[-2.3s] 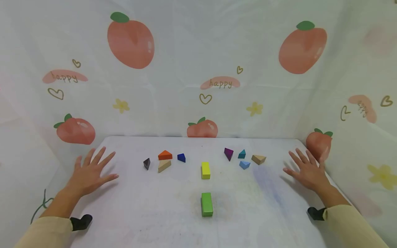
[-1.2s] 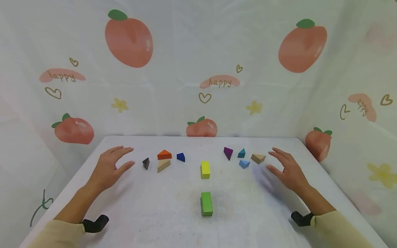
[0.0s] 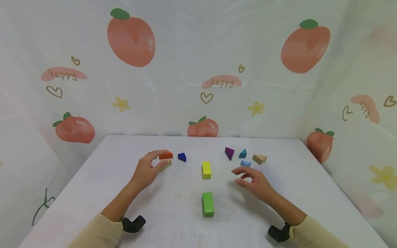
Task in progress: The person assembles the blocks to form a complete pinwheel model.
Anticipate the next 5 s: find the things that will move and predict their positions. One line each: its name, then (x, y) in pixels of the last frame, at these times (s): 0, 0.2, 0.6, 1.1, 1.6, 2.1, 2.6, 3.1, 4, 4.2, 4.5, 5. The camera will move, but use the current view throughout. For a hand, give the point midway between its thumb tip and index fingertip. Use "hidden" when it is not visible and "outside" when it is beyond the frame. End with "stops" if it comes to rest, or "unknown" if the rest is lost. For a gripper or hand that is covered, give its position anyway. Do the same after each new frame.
green rectangular block: (208, 204) (208, 204) (208, 204) (208, 204) (208, 204) (208, 204) (207, 203) (212, 195) (211, 193) stops
left hand: (165, 157) (173, 160) (187, 164) (197, 167) (203, 168) (204, 169) (204, 172) (205, 176) (204, 176) (205, 175) (205, 175) (208, 178)
right hand: (232, 177) (228, 180) (219, 188) (211, 197) (208, 203) (208, 205) (207, 205) (212, 195) (211, 192) stops

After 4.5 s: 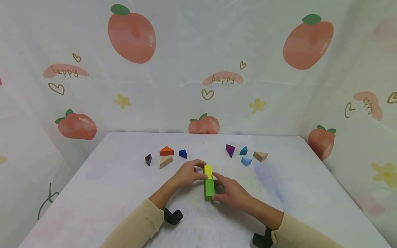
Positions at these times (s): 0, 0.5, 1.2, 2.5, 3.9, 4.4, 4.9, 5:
left hand: (206, 172) (209, 174) (211, 183) (211, 183) unknown
right hand: (210, 188) (210, 188) (210, 188) (211, 185) (239, 157) (244, 160) stops

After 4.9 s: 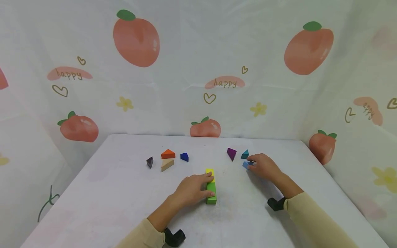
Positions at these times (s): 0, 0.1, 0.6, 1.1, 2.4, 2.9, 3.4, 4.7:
light blue triangular block: (247, 165) (247, 165) (244, 164) (236, 159) (214, 163) (214, 164) (210, 166) (208, 166)
right hand: (246, 165) (247, 166) (245, 165) (236, 161) (212, 164) (211, 163) (208, 166) (207, 168)

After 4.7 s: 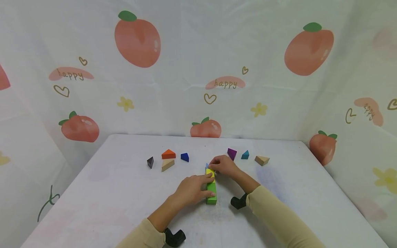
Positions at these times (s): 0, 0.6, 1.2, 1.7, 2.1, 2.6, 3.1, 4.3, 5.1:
purple triangular block: (232, 154) (232, 154) (232, 154) (232, 154) (232, 154) (230, 156) (229, 157) (220, 155) (215, 160)
right hand: (207, 168) (212, 162) (223, 149) (226, 152) (229, 157) (230, 156) (230, 157) (218, 157) (212, 162)

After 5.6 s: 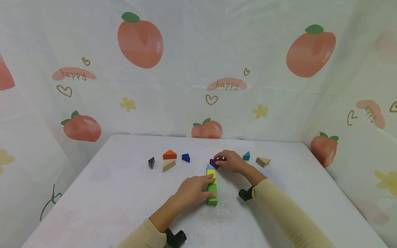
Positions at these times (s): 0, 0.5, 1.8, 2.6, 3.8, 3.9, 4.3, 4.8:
right hand: (213, 163) (213, 164) (212, 166) (217, 159) (242, 153) (242, 154) (244, 156) (245, 157)

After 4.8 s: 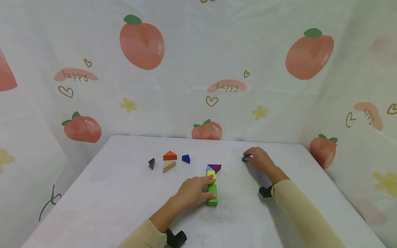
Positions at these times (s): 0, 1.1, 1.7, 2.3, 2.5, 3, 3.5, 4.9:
teal triangular block: (246, 158) (237, 152) (228, 153) (220, 156) (217, 157) (214, 160) stops
right hand: (244, 158) (234, 153) (224, 154) (216, 157) (213, 158) (210, 160) (214, 157) (210, 160)

